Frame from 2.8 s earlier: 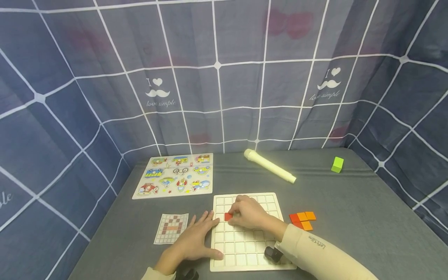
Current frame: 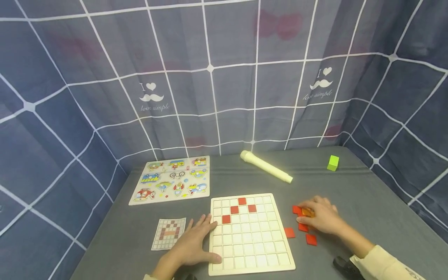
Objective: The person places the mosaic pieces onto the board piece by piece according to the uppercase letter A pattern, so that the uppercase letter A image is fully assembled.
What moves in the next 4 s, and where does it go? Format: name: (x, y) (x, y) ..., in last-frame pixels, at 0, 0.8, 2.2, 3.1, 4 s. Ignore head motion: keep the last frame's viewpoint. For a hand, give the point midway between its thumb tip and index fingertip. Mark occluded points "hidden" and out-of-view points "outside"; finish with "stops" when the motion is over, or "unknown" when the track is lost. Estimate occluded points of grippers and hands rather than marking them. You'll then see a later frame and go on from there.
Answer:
red square mosaic tile: (297, 210) (295, 212) (266, 215) (231, 230) (227, 229)
right hand: (297, 216) (297, 216) (268, 222) (234, 234) (228, 232)

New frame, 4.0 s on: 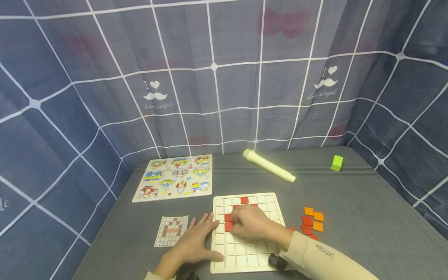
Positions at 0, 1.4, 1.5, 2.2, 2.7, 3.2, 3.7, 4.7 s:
right hand: (230, 230) (230, 232) (230, 231) (229, 233) (229, 236) (250, 231) (285, 223) (290, 239)

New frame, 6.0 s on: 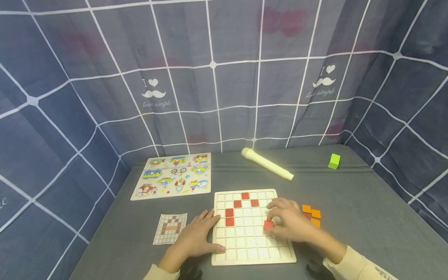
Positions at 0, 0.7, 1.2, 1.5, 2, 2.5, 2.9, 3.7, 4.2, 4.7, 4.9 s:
red square mosaic tile: (268, 226) (237, 231) (232, 233) stops
right hand: (268, 232) (236, 237) (231, 238) stops

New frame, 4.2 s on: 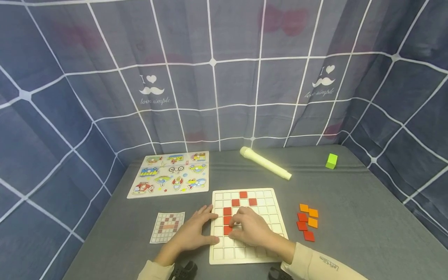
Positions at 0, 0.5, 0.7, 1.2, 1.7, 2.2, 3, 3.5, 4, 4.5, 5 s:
red square mosaic tile: (309, 236) (309, 236) (309, 236) (309, 236) (309, 236) (309, 236) (309, 236) (310, 230) (295, 219) (268, 209) (264, 209)
right hand: (228, 236) (228, 235) (228, 235) (230, 233) (288, 218) (313, 230) (311, 241) (311, 237) (296, 224) (270, 213) (265, 214)

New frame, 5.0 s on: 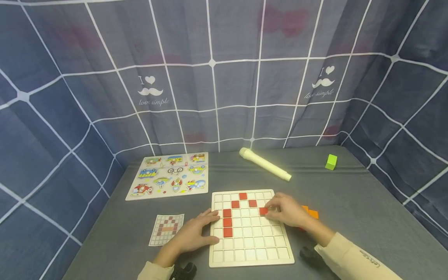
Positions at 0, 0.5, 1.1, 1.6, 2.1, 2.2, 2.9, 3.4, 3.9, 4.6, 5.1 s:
right hand: (265, 215) (265, 215) (264, 214) (264, 214) (271, 208) (282, 205) (320, 218) (308, 220) (302, 220) (306, 222) (307, 223)

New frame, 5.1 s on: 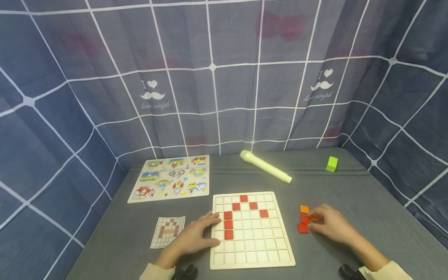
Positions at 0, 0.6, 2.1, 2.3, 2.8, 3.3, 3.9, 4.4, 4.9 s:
red square mosaic tile: (305, 219) (302, 216) (266, 223) stops
right hand: (307, 225) (306, 220) (268, 226) (268, 225) (267, 225) (267, 226) (276, 214) (307, 217) (307, 235)

